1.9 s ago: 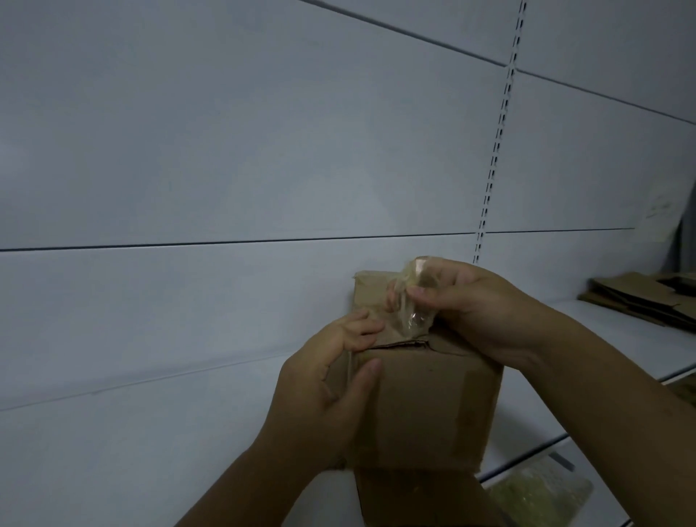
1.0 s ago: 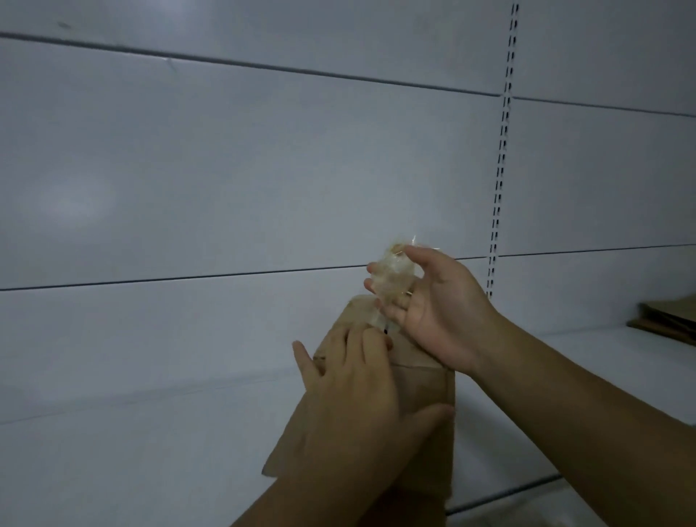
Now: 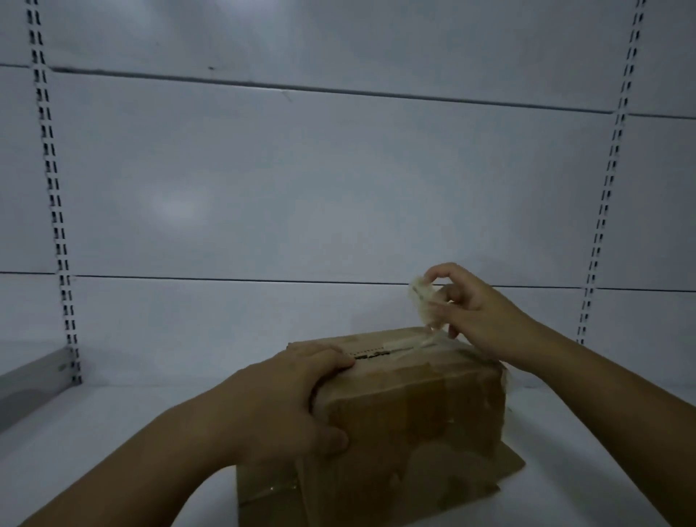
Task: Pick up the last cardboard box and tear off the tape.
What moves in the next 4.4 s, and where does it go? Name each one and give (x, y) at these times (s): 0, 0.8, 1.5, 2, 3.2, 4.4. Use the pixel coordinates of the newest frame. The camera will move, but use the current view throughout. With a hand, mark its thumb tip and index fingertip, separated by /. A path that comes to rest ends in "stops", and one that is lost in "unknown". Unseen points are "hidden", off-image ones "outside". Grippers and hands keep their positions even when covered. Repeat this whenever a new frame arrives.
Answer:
brown cardboard box: (397, 424) (338, 430) (352, 424) (356, 418) (355, 422) (356, 424)
crumpled clear packing tape: (427, 301) (380, 353) (349, 305) (338, 307) (349, 329) (434, 334)
left hand: (357, 431)/(369, 344) (271, 360)/(278, 358) (317, 327)/(331, 326) stops
right hand: (423, 298)/(416, 285) (361, 335)/(378, 319) (350, 321)/(339, 292) (337, 293)/(334, 300) (347, 313)/(335, 315) (431, 323)/(423, 335)

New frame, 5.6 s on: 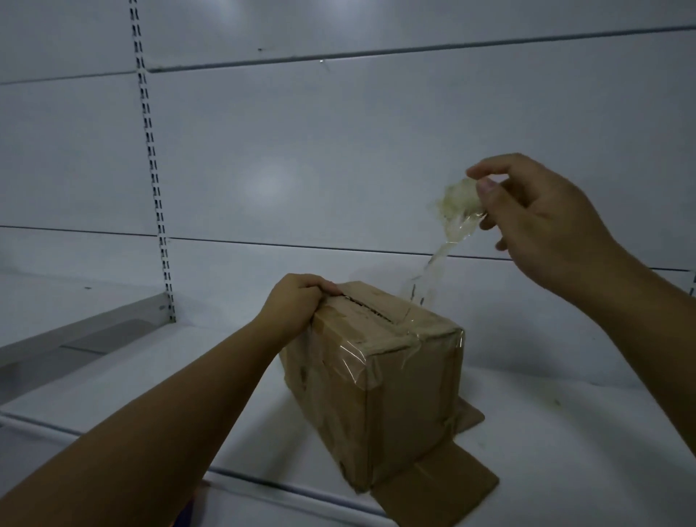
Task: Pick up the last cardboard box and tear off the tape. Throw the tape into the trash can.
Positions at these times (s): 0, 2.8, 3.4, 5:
brown cardboard box: (375, 386) (305, 392) (303, 382) (391, 430)
crumpled clear packing tape: (460, 206) (363, 310) (470, 305) outside
left hand: (315, 290)/(342, 290) (333, 346)/(363, 326) (326, 361)/(362, 324) outside
right hand: (483, 172)/(463, 161) (330, 328)/(347, 246) (473, 282)/(464, 270) outside

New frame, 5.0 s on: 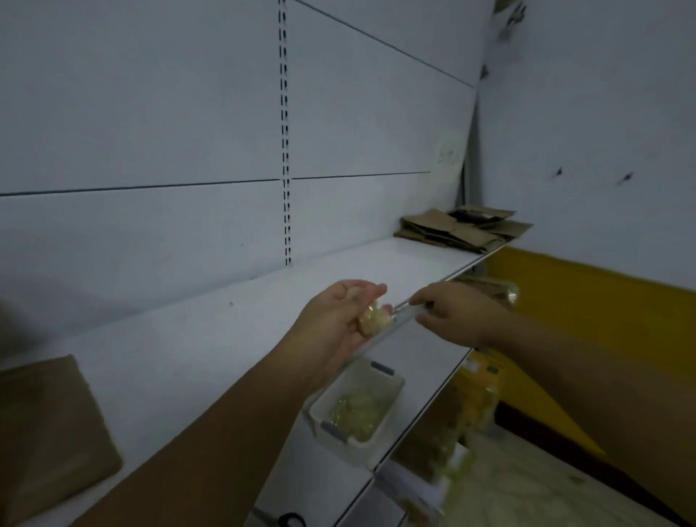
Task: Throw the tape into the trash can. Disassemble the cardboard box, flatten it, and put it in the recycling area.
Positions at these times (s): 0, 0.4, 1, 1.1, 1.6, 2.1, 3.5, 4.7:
brown cardboard box: (49, 435) (49, 435) (49, 435) (49, 435) (49, 435) (49, 435) (49, 435) (47, 223)
crumpled clear packing tape: (374, 319) (360, 361) (351, 390) (349, 392) hidden hidden hidden hidden
left hand: (378, 291)/(381, 290) (403, 384)/(404, 395) (358, 383)/(348, 384) (357, 388)/(351, 391) (349, 401)/(345, 401) (359, 403)/(346, 384) outside (55, 431)/(61, 388)
right hand: (413, 310)/(406, 296) (440, 358)/(432, 348) (431, 405)/(423, 404) (425, 407)/(419, 408) (392, 414)/(379, 393) (398, 414)/(384, 394) (113, 332)/(106, 275) outside/(128, 90)

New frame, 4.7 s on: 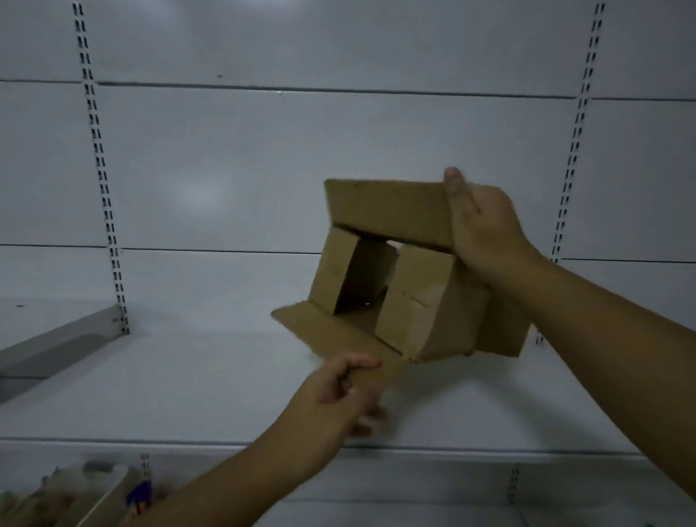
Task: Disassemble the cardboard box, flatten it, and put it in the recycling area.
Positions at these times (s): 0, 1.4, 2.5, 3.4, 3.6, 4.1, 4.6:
brown cardboard box: (402, 283) (355, 394) (407, 397) outside outside outside outside
left hand: (377, 380)/(382, 361) (304, 347)/(307, 340) (316, 382)/(299, 362) outside outside outside outside
right hand: (447, 165)/(450, 220) (349, 409)/(347, 422) (505, 383)/(548, 363) outside outside outside outside

